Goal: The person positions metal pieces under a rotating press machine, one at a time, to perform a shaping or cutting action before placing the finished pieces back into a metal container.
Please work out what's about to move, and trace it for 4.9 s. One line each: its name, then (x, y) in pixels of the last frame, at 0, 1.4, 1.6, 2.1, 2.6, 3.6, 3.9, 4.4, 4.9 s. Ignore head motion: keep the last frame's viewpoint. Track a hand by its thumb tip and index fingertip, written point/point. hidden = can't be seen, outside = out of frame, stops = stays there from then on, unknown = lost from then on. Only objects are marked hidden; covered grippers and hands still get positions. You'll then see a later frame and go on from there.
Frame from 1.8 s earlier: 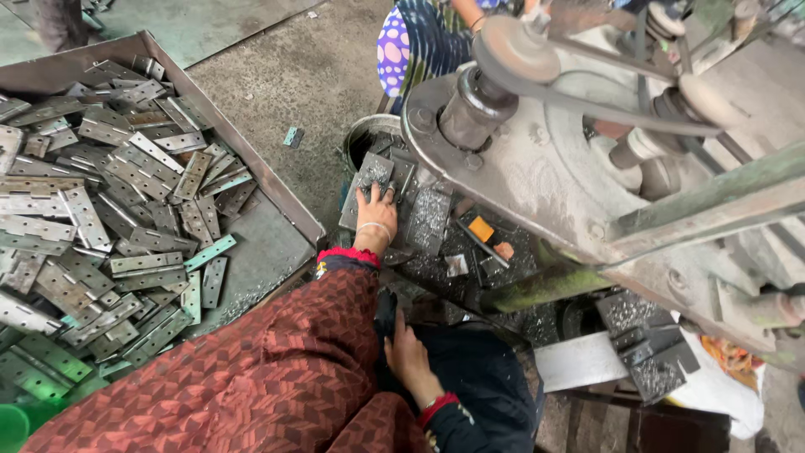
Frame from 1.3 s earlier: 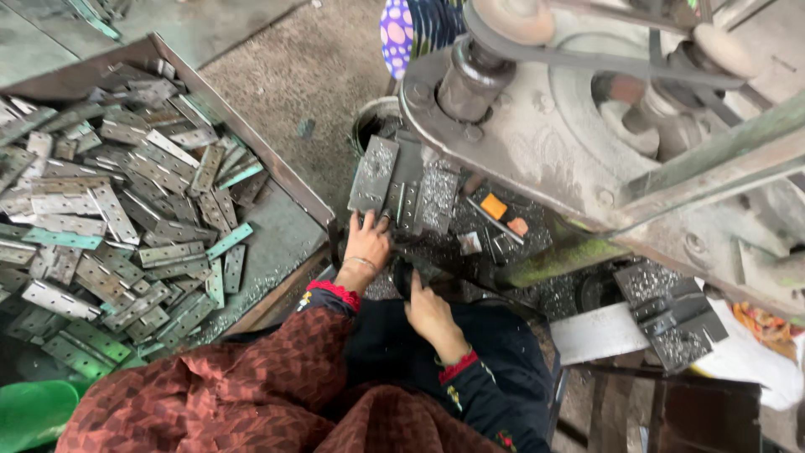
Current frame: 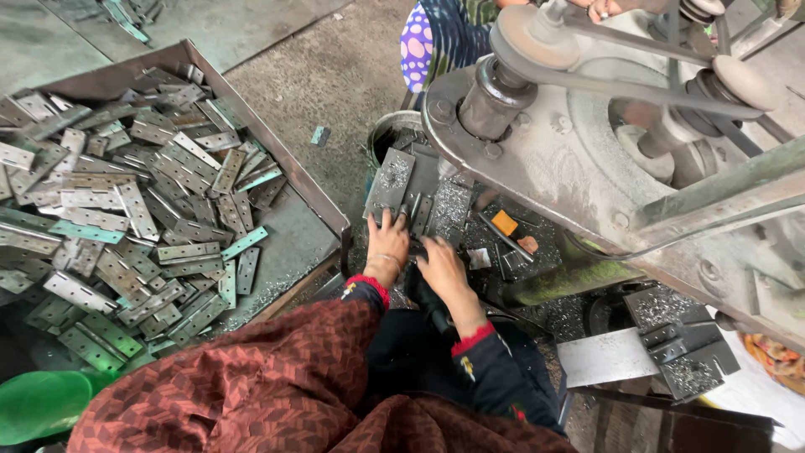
steel hinge: (416, 211) (417, 194) (419, 196) (418, 193) (422, 192) stops
black-wrapped machine lever handle: (425, 287) (411, 299) (413, 290) (413, 291) (415, 293) stops
left hand: (403, 242)/(402, 229) (412, 223)/(411, 218) (413, 223)/(411, 218) (412, 224)/(410, 218) (411, 226)/(409, 217) (415, 217)/(410, 209) stops
right hand: (420, 259)/(423, 237) (413, 330)/(430, 296) (420, 316)/(432, 284) (418, 317)/(432, 284) (417, 324)/(432, 290) (415, 328)/(431, 292) (418, 323)/(431, 290) stops

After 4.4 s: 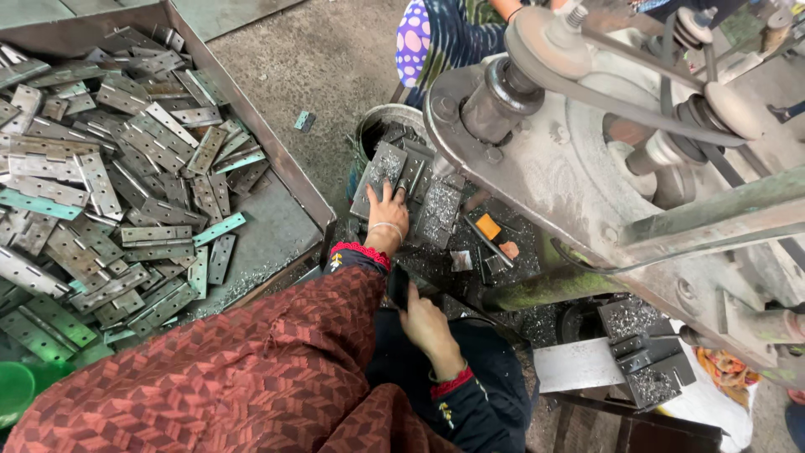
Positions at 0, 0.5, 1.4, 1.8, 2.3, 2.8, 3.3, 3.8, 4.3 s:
steel hinge: (220, 259) (220, 259) (220, 259) (247, 259) (280, 258) (256, 252) stops
left hand: (404, 211)/(400, 203) (404, 206)/(401, 199) (273, 240)/(269, 220) (245, 255)/(240, 243) (275, 266)/(283, 243) (252, 249)/(239, 237) (255, 263)/(246, 244) stops

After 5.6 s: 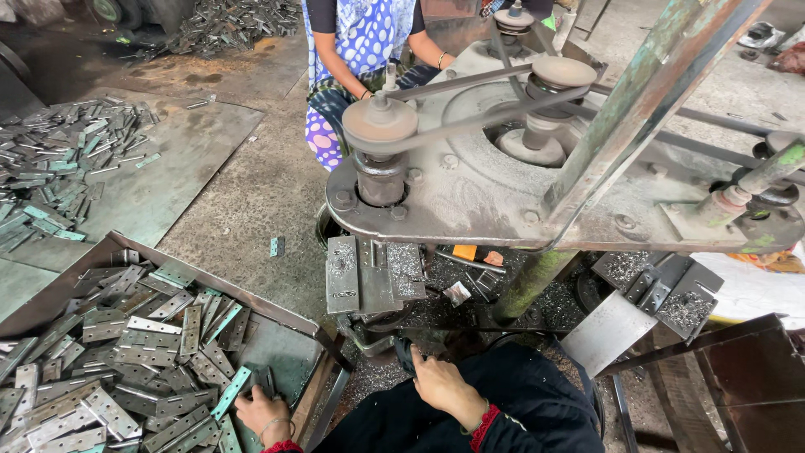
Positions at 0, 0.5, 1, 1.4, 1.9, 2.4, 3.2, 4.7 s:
steel hinge: (263, 383) (263, 379) (275, 381) (264, 383) (271, 389) (259, 372) (396, 375) (554, 305)
left hand: (275, 390)/(252, 373) (264, 385)/(256, 362) (285, 380)/(262, 364) (282, 381)/(254, 363) (292, 387)/(240, 386) (255, 362)/(234, 354) (394, 384)/(392, 347) (404, 375)/(394, 346)
right hand: (417, 381)/(417, 344) (415, 381)/(415, 345) (413, 379)/(411, 345) (414, 381)/(411, 346) (419, 383)/(416, 348) (407, 386)/(408, 345) (426, 437)/(423, 399) (541, 333)/(533, 304)

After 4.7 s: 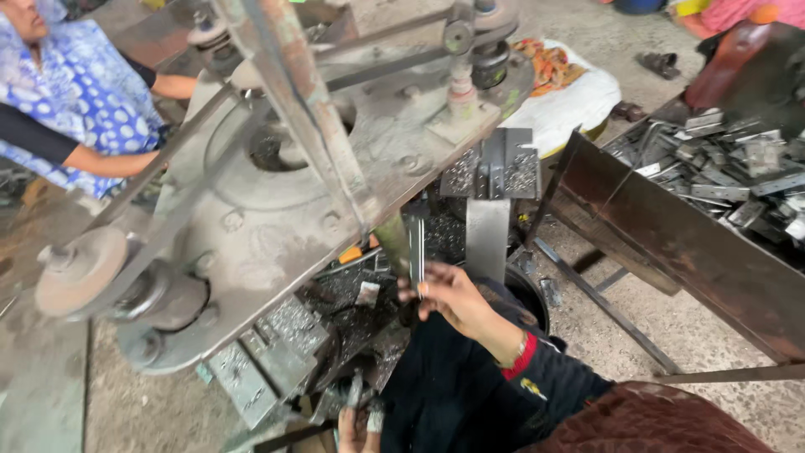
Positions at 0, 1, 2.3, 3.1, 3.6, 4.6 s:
steel hinge: (416, 255) (366, 409) (355, 389) (304, 359) (297, 341) (294, 341)
black-wrapped machine lever handle: hidden (358, 386) (358, 386) (358, 386) (343, 382) (351, 389)
left hand: (371, 399)/(347, 383) (372, 416)/(352, 397) (337, 417)/(306, 405) (324, 387)/(304, 379) (306, 364)/(304, 360) (306, 358)/(303, 355)
right hand: (421, 288)/(405, 266) (396, 428)/(376, 402) (379, 384)/(362, 385) (331, 362)/(323, 362) (387, 396)/(359, 368) (381, 395)/(363, 359)

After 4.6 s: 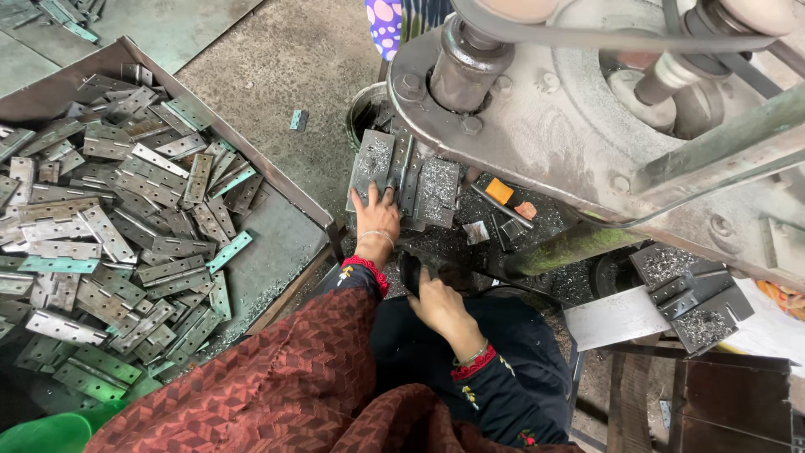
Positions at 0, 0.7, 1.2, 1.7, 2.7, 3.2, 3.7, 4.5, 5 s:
steel hinge: (401, 191) (404, 181) (405, 181) (405, 172) (408, 163) (411, 164) (405, 181) (406, 234) (394, 209)
left hand: (395, 211)/(391, 206) (397, 209)/(393, 202) (394, 211)/(392, 203) (395, 200)/(394, 193) (395, 192)/(393, 183) (398, 188)/(396, 178) (391, 219)/(391, 206) (380, 224)/(378, 216) (380, 217)/(376, 201)
right hand: (409, 299)/(426, 264) (416, 308)/(428, 271) (414, 314)/(429, 279) (417, 308)/(428, 272) (411, 314)/(425, 282) (411, 320)/(426, 287) (420, 301)/(428, 267) (420, 255)/(436, 231) (416, 231)/(416, 215)

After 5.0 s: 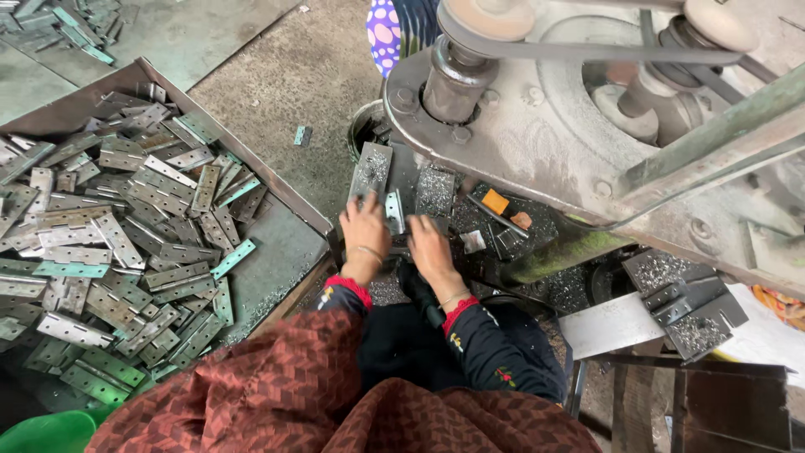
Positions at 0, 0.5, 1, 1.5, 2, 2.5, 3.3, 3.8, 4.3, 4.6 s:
steel hinge: (392, 213) (398, 192) (400, 184) (401, 175) (401, 167) stops
steel hinge: hidden hidden hidden hidden hidden hidden (304, 256) (278, 248) (253, 250) (312, 212)
black-wrapped machine lever handle: (413, 282) (407, 289) (405, 294) (402, 302) (403, 299) (410, 282) (411, 286) (409, 283) (406, 283) (405, 276)
left hand: (378, 222)/(375, 207) (394, 220)/(391, 214) (395, 210)/(392, 204) (394, 201)/(392, 196) (398, 201)/(395, 192) (331, 224)/(324, 206) (290, 264)/(297, 249) (279, 249)/(272, 240) (249, 242)/(225, 234) (302, 216)/(284, 199)
right hand: (413, 235)/(413, 220) (410, 323)/(423, 282) (410, 323)/(422, 286) (404, 334)/(417, 296) (407, 330)/(418, 293) (417, 308)/(428, 277) (420, 305)/(430, 273) (421, 306)/(430, 274) (413, 308)/(423, 276) (409, 301)/(419, 269)

